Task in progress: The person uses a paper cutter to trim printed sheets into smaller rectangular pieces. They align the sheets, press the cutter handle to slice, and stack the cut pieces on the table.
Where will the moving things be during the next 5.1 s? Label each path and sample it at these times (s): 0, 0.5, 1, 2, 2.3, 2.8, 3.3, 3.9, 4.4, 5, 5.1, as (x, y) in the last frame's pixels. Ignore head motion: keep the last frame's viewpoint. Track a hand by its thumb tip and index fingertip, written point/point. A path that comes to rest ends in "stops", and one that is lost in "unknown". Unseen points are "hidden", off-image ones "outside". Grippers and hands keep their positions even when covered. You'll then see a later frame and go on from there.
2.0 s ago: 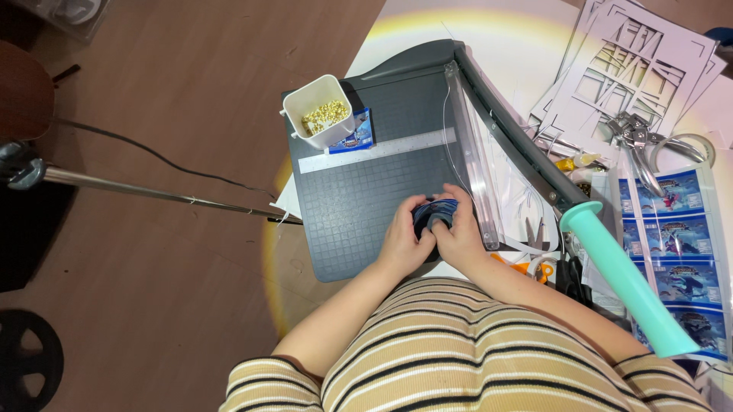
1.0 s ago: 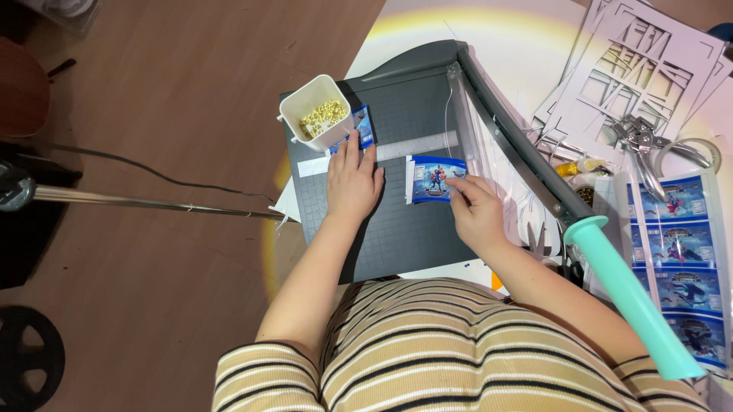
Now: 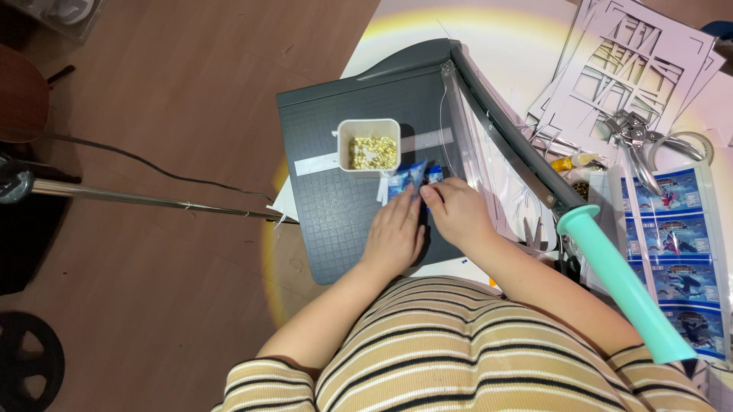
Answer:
stack of blue printed cards: (426, 177) (422, 194) (421, 198) (422, 219) (419, 219) (421, 217) (435, 210) (431, 197) (419, 198) (433, 212) (432, 212)
white tub of gold eyelets: (369, 147) (382, 154) (346, 116) stops
left hand: (423, 227)/(420, 196) (383, 182)/(386, 164) (362, 156)/(348, 131) (424, 231)/(396, 214) (415, 233)/(414, 218) (408, 225)/(402, 214) (417, 237)/(402, 198) (424, 205)/(423, 209) (415, 206)/(409, 206) (430, 225)/(423, 200) (433, 223)/(421, 194)
right hand: (422, 189)/(430, 188) (435, 197)/(436, 193) (436, 207)/(452, 177) (431, 224)/(444, 188) (432, 221)/(424, 203) (434, 220)/(432, 205) (452, 215)/(452, 197) (425, 224)/(425, 221) (510, 198)/(517, 189) (441, 223)/(460, 182) (441, 224)/(457, 181)

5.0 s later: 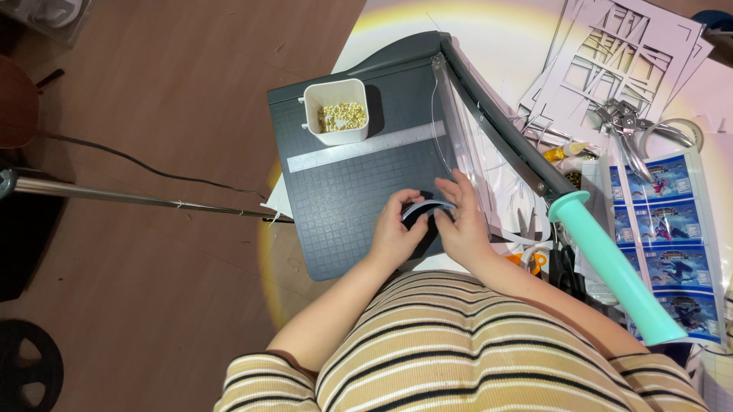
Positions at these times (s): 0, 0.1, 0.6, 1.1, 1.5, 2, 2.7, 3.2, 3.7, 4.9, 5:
stack of blue printed cards: (427, 205) (427, 205) (420, 200) (415, 201) (414, 210) (416, 215) (408, 179) (392, 177) (337, 121) stops
white tub of gold eyelets: (336, 111) (336, 111) (336, 111) (336, 111) (336, 111) (336, 111) (335, 112) (358, 138) (298, 108) stops
left hand: (425, 218)/(417, 193) (428, 216)/(415, 188) (411, 208)/(401, 182) (399, 197)/(396, 190) (401, 198)/(401, 199) (403, 209)/(407, 204) (360, 159)/(347, 130) (360, 162)/(363, 164) (414, 221)/(422, 209) (386, 181)/(383, 151) (394, 195)/(392, 165)
right hand: (436, 216)/(454, 173) (436, 217)/(451, 173) (439, 211)/(444, 173) (433, 210)/(432, 189) (429, 218)/(429, 200) (428, 226)/(432, 210) (421, 189)/(421, 174) (404, 182)/(402, 168) (425, 176)/(436, 152) (608, 226)/(615, 214) (622, 229)/(622, 215)

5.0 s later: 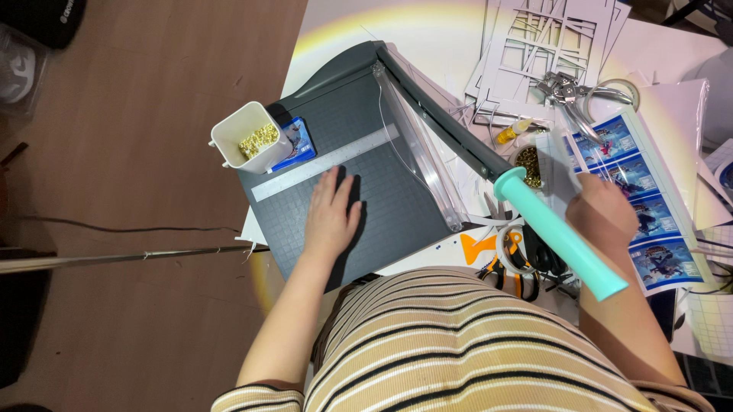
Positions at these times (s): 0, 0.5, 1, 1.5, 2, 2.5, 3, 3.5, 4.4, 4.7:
printed sheet of eight blue cards: (602, 209) (507, 254) (395, 254) (329, 244) (326, 247) (340, 234) (340, 212) (346, 192) (354, 182) (353, 185)
left hand: (358, 203)/(350, 175) (378, 221)/(370, 193) (325, 258)/(317, 221) (282, 267)/(261, 238) (338, 240)/(329, 194) (400, 211)/(373, 174) (402, 211)/(380, 162) (407, 193)/(384, 143) (410, 177)/(399, 135) (410, 177)/(398, 137)
right hand: (580, 193)/(579, 180) (494, 275)/(483, 266) (400, 320)/(397, 304) (385, 261)/(385, 246) (352, 289)/(330, 296) (365, 285)/(360, 286) (436, 213)/(431, 206) (435, 139)/(437, 140) (405, 111)/(410, 104) (409, 111)/(409, 105)

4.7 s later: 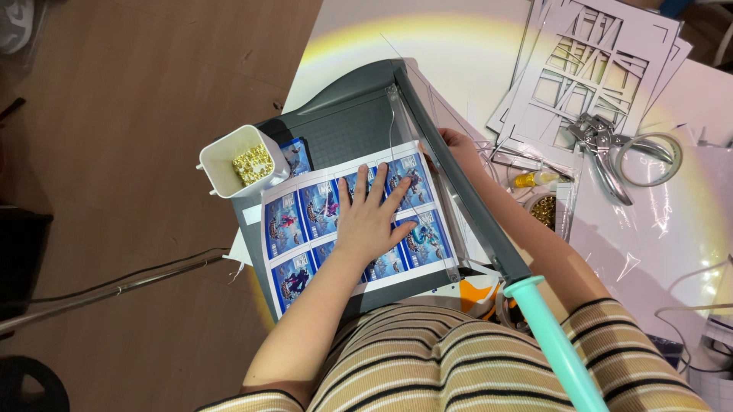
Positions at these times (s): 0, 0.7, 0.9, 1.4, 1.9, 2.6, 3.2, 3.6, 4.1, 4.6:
paper cutter blade arm with teal handle: (565, 359) (565, 359) (565, 359) (565, 359) (565, 359) (565, 359) (565, 359) (565, 359) (565, 359) (538, 365)
right hand: (424, 144)/(426, 137) (426, 139)/(425, 134) (422, 154)/(426, 151) (451, 249)/(453, 234) (449, 249)/(449, 240) (453, 251)/(450, 233) (437, 162)/(433, 150) (427, 137)/(426, 132) (442, 150)/(442, 140) (532, 339)/(524, 307)

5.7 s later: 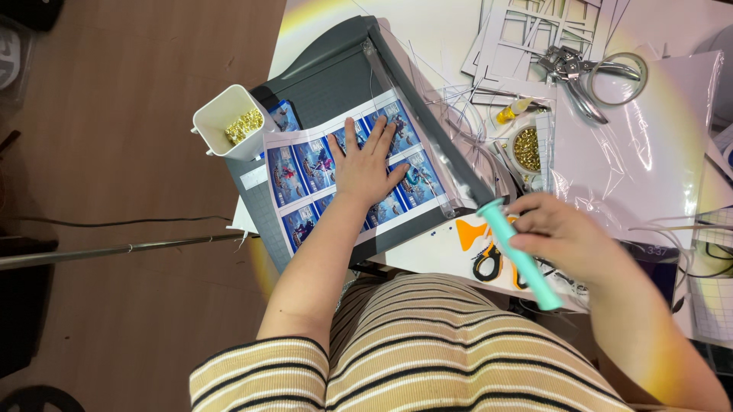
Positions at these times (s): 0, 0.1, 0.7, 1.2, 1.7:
printed sheet of eight blue cards: (355, 183) (355, 184) (343, 195) (351, 195) (343, 185)
paper cutter blade arm with teal handle: (519, 255) (546, 234) (577, 206) stops
left hand: (404, 165)/(392, 124) (404, 164)/(392, 124) (391, 154)/(364, 122) (308, 167)/(315, 149) (308, 216)/(293, 190)
right hand: (514, 245)/(509, 214) (552, 221)/(544, 209) (401, 229)/(398, 216) (398, 211)/(403, 189) (402, 219)/(400, 198)

